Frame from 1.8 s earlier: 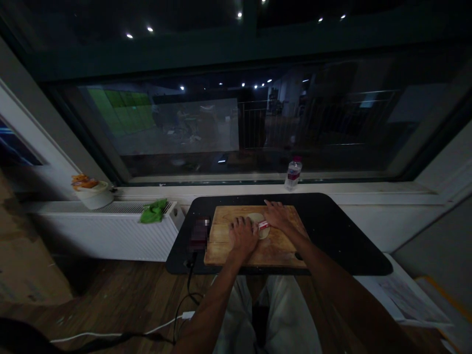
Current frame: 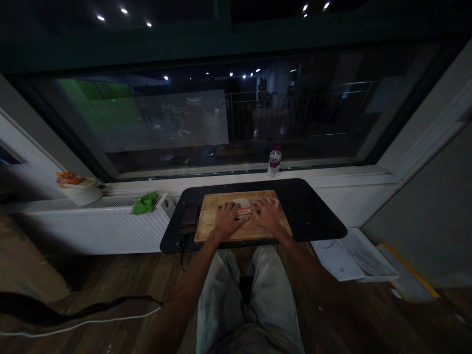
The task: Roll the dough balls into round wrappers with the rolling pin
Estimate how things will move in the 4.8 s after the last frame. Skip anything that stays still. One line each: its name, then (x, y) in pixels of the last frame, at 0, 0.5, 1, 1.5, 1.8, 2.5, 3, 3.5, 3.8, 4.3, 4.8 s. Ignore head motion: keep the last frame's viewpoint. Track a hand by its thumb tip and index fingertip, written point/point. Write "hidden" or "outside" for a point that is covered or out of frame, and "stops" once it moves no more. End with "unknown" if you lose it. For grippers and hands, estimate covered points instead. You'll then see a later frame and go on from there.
rolling pin with red and white label: (247, 211) (252, 201) stops
left hand: (247, 217)/(241, 207) (244, 212)/(235, 197) (253, 214)/(243, 199) (243, 220)/(240, 204) (243, 219)/(240, 203) (237, 219)/(237, 206) (242, 223)/(241, 204) (244, 221)/(243, 199) (249, 222)/(249, 202) (249, 228)/(251, 207) (250, 226)/(253, 210)
right hand: (254, 208)/(252, 203) (258, 204)/(256, 198) stops

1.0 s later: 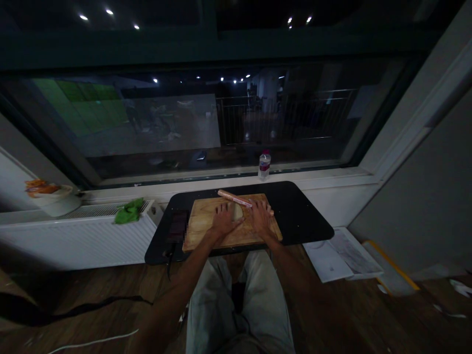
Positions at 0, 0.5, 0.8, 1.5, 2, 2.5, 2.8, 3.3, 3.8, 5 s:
left hand: (243, 218)/(233, 203) (234, 224)/(230, 208) (234, 223)/(230, 207) (227, 223)/(227, 211) (232, 227)/(231, 208) (235, 226)/(234, 203) (239, 226)/(239, 205) (239, 232)/(241, 211) (241, 230)/(243, 213) (240, 228)/(244, 215)

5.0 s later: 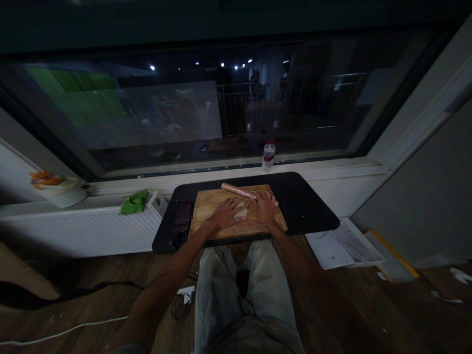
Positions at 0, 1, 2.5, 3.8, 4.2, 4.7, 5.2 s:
left hand: (244, 219)/(248, 206) (240, 214)/(240, 202) (241, 213)/(239, 203) (237, 217)/(242, 204) (235, 218)/(241, 204) (238, 215)/(241, 205) (236, 213)/(241, 205)

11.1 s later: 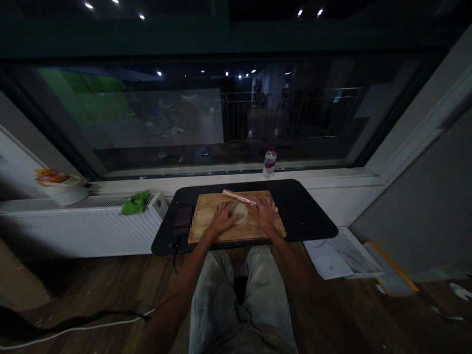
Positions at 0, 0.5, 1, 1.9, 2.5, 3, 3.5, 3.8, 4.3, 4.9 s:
rolling pin with red and white label: (250, 202) (240, 208) (240, 209) (242, 217) (242, 220) (242, 217) (241, 212) stops
left hand: (239, 212)/(237, 202) (225, 202)/(227, 203) (225, 204)/(226, 197) (226, 212)/(226, 208) (226, 218)/(226, 209) (227, 214)/(228, 208) (227, 206)/(228, 203) (227, 202)/(227, 200) (227, 195)/(226, 194) (228, 198)/(226, 197)
right hand: (253, 203)/(253, 197) (246, 208)/(243, 203) (252, 202)/(250, 200) (257, 210)/(258, 206) (257, 215)/(258, 207) (257, 212)/(259, 205) (254, 204)/(255, 202) (253, 200)/(254, 197) (250, 192)/(253, 191) (252, 197)/(253, 191)

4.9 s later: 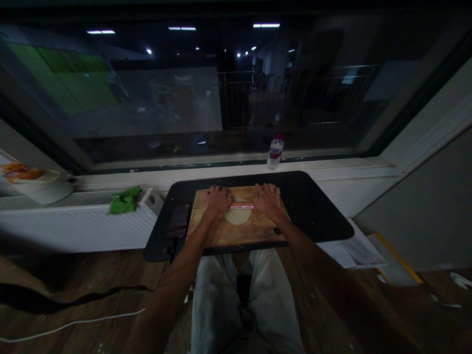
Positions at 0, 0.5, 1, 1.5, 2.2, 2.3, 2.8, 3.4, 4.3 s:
left hand: (229, 193)/(227, 192) (231, 195)/(228, 194) (228, 202)/(227, 199) (228, 204)/(227, 198) (229, 201)/(229, 194) (230, 199)/(230, 194) (230, 194)/(228, 191) (235, 204)/(230, 197) (256, 224)/(245, 208)
right hand: (256, 192)/(257, 185) (258, 200)/(259, 188) (258, 206)/(261, 195) (258, 213)/(263, 201) (258, 208)/(260, 198) (257, 206)/(259, 196) (253, 194)/(253, 183) (245, 191)/(246, 180) (248, 194)/(248, 183)

